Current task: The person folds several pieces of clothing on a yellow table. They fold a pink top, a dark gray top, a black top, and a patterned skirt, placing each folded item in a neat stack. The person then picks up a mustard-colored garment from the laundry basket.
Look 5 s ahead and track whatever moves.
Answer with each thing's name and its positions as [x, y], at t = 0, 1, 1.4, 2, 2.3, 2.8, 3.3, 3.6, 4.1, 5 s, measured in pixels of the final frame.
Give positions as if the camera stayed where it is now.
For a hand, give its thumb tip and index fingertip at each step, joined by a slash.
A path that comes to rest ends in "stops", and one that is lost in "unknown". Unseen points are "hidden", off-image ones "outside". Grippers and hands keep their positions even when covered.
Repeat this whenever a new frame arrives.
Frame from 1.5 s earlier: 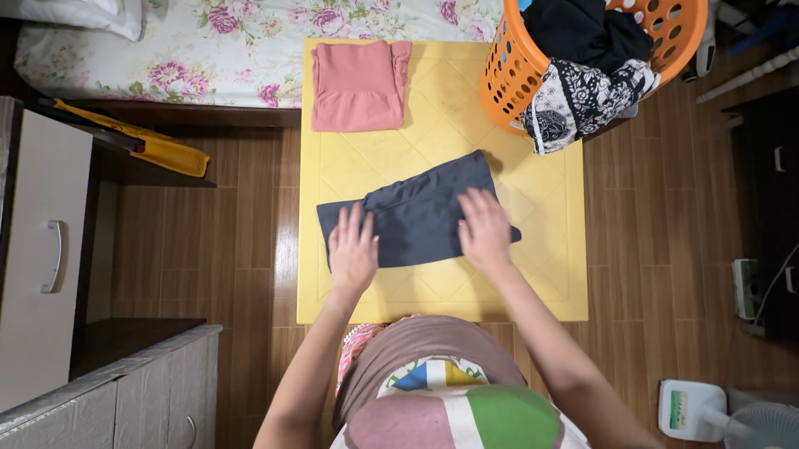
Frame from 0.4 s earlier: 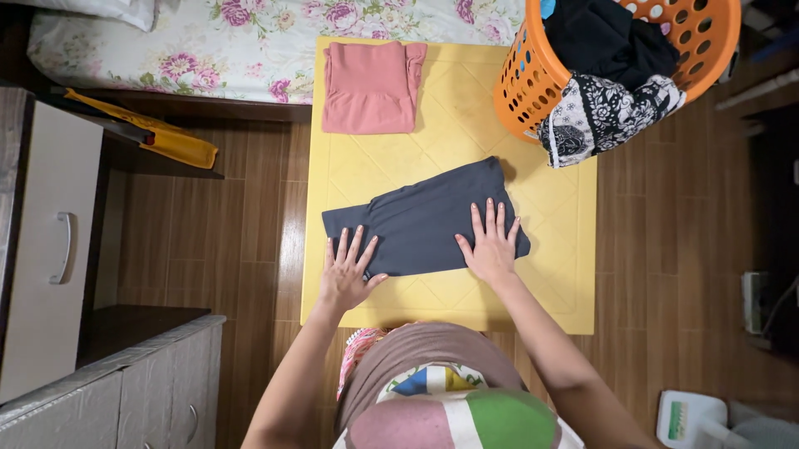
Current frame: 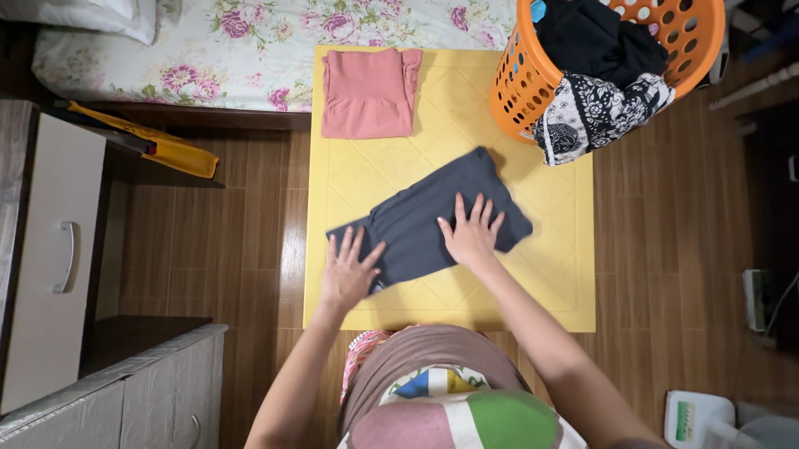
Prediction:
dark gray shorts: [428, 222] [448, 216] [462, 224] [452, 229] [444, 228] [442, 226] [438, 233] [441, 232] [443, 230] [375, 95]
left hand: [380, 270]/[383, 240] [398, 278]/[421, 264] [426, 292]/[437, 277] [415, 263]/[417, 262] [412, 236]/[405, 231] [408, 237]/[401, 233] [402, 243]/[393, 247] [403, 243]/[388, 240] [412, 230]/[400, 230] [343, 103]/[334, 91]
right hand: [441, 220]/[461, 195] [492, 277]/[461, 260] [499, 301]/[475, 286] [492, 265]/[484, 263] [471, 230]/[479, 228] [477, 223]/[481, 220] [468, 229]/[477, 225] [469, 233]/[487, 220] [473, 219]/[490, 222] [413, 100]/[427, 97]

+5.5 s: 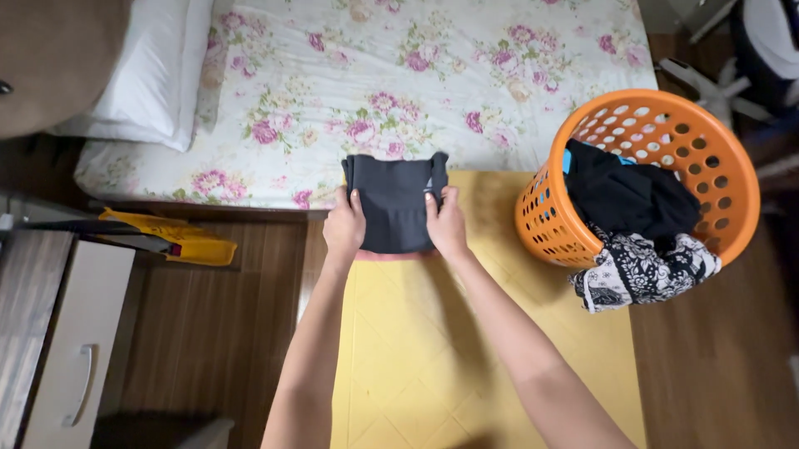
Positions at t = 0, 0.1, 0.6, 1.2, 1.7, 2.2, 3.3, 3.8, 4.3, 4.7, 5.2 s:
dark gray shorts: [395, 205] [392, 205] [388, 204] [394, 214] [403, 221] [417, 257] stops
black shorts: [627, 195] [627, 195] [627, 195] [627, 195] [627, 195] [627, 195] [580, 172] [649, 152] [564, 262] [457, 357] [440, 341]
left hand: [357, 195]/[346, 192] [356, 201]/[342, 203] [350, 212]/[339, 208] [378, 227]/[368, 199] [401, 261]/[392, 235] [449, 356]/[445, 330] [449, 377]/[446, 351] [462, 397]/[459, 369] [467, 373]/[469, 353] [406, 360]/[445, 349] [406, 359]/[407, 322]
right hand: [426, 197]/[441, 192] [421, 206]/[439, 199] [420, 211]/[436, 195] [401, 230]/[411, 198] [413, 244]/[423, 216] [497, 291]/[497, 266] [595, 185]/[611, 173] [757, 150]/[797, 128] [679, 343]/[701, 319] [497, 426]/[493, 410] [505, 358]/[509, 327]

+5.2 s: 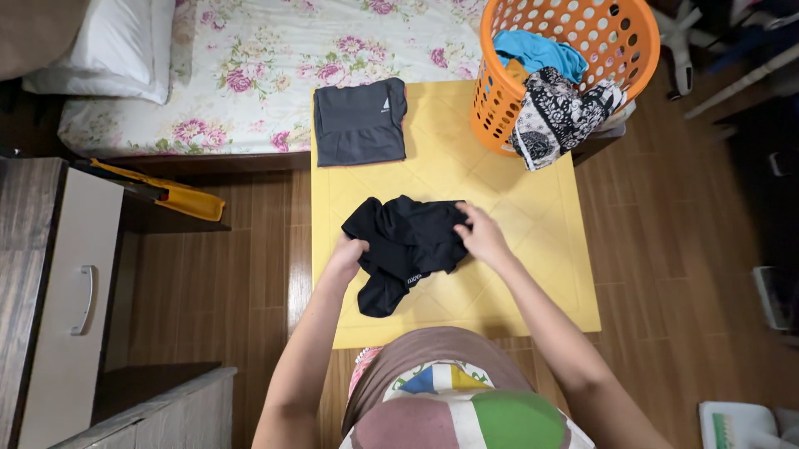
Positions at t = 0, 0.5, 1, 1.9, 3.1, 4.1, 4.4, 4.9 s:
black shorts: [404, 244] [404, 246] [419, 228] [423, 234] [424, 272] [408, 216] stops
left hand: [367, 249]/[369, 221] [358, 230]/[363, 223] [345, 206]/[334, 190] [350, 265]/[350, 234] [357, 270]/[344, 265] [336, 186]/[315, 178] [333, 254]/[312, 250] [337, 244]/[328, 225]
right hand: [453, 231]/[455, 204] [466, 238]/[467, 227] [499, 196]/[523, 174] [492, 294]/[501, 282] [488, 266]/[501, 248] [498, 190]/[512, 172] [476, 285]/[495, 282] [498, 273]/[505, 260]

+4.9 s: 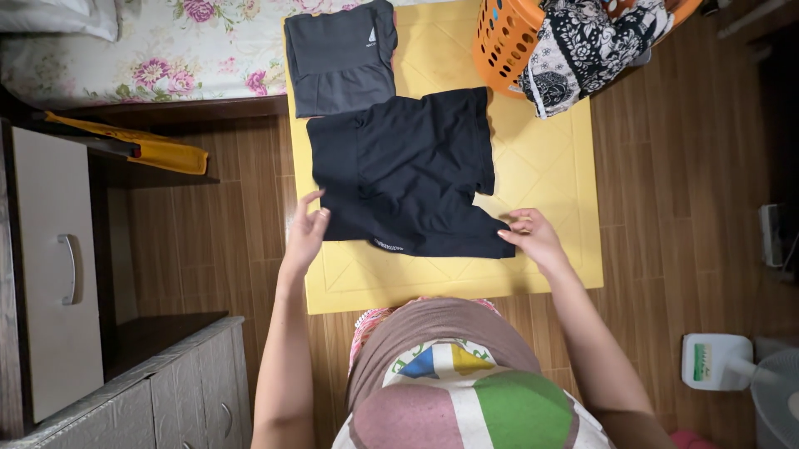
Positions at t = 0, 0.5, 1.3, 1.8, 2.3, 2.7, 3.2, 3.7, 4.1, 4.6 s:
black shorts: [408, 177] [411, 205] [419, 203] [417, 206] [413, 207] [405, 200] [398, 194] [399, 192] [407, 195] [419, 217]
left hand: [328, 212]/[317, 191] [321, 277]/[320, 230] [377, 257]/[374, 229] [368, 264]/[355, 233] [352, 196]/[348, 175] [316, 134]/[304, 152] [287, 137]/[292, 136] [316, 244]/[307, 248] [333, 272]/[323, 258] [331, 296]/[331, 290]
right hand: [504, 234]/[512, 219] [519, 266]/[514, 248] [499, 245]/[510, 214] [498, 280]/[513, 276] [465, 187]/[464, 158] [445, 162]/[464, 118] [441, 157]/[470, 107] [437, 262]/[442, 222] [484, 294]/[479, 261] [526, 305]/[523, 295]

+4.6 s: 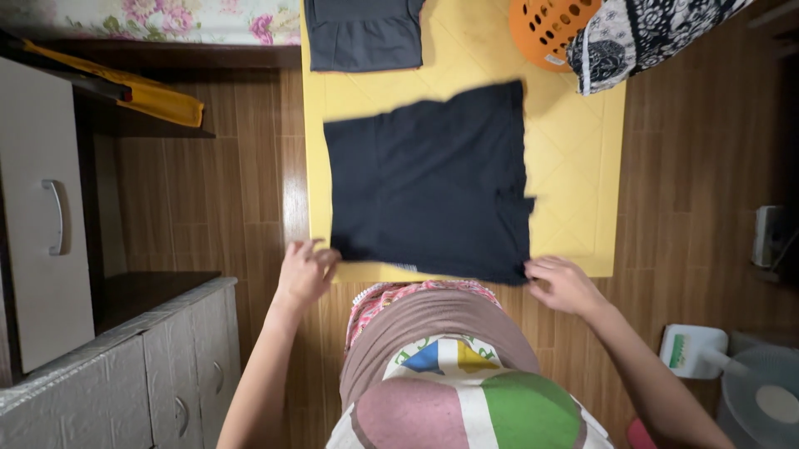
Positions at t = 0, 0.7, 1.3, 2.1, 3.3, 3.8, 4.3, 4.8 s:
black shorts: [432, 187] [429, 166] [430, 159] [426, 147] [421, 153] [426, 166] [427, 176] [430, 169]
left hand: [335, 262]/[336, 255] [334, 155]/[331, 157] [325, 139]/[310, 128] [337, 132]/[323, 127] [317, 194]/[311, 198] [330, 205]/[325, 205] [336, 218]/[321, 206] [383, 185]/[370, 150]
right hand: [532, 285]/[529, 275] [518, 131]/[514, 138] [520, 118]/[537, 97] [513, 87]/[527, 78] [504, 165]/[513, 136] [485, 202]/[489, 169] [481, 219]/[492, 173] [467, 168]/[481, 130]

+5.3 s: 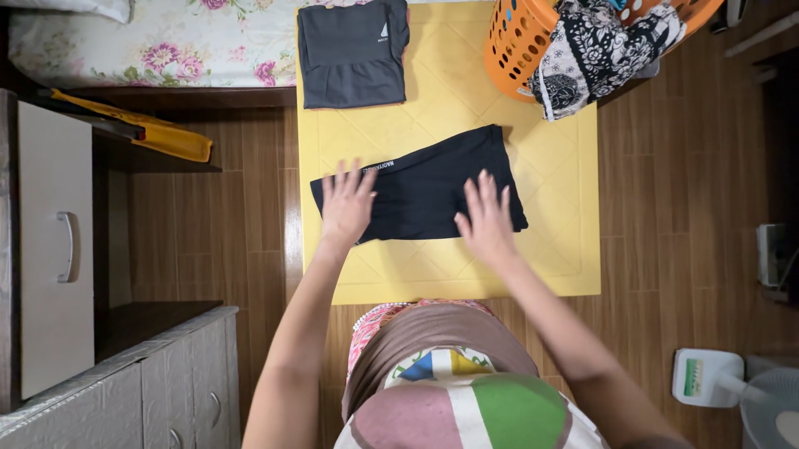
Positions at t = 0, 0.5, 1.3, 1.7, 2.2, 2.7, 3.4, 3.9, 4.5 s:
black shorts: [422, 191] [421, 194] [413, 195] [431, 193] [431, 182] [437, 184] [439, 191] [433, 185] [435, 201]
left hand: [377, 196]/[373, 170] [451, 180]/[467, 155] [329, 193]/[320, 185] [368, 250]/[349, 240] [371, 255]/[373, 239] [393, 249]/[415, 228] [408, 243]/[405, 235] [393, 186]/[392, 192] [401, 196]/[394, 200]
right hand: [457, 217]/[470, 182] [461, 255]/[463, 226] [451, 184]/[465, 158] [416, 141]/[429, 116] [432, 175]/[419, 161] [469, 259]/[445, 247] [480, 233]/[476, 236] [462, 196]/[467, 202] [458, 194]/[471, 208]

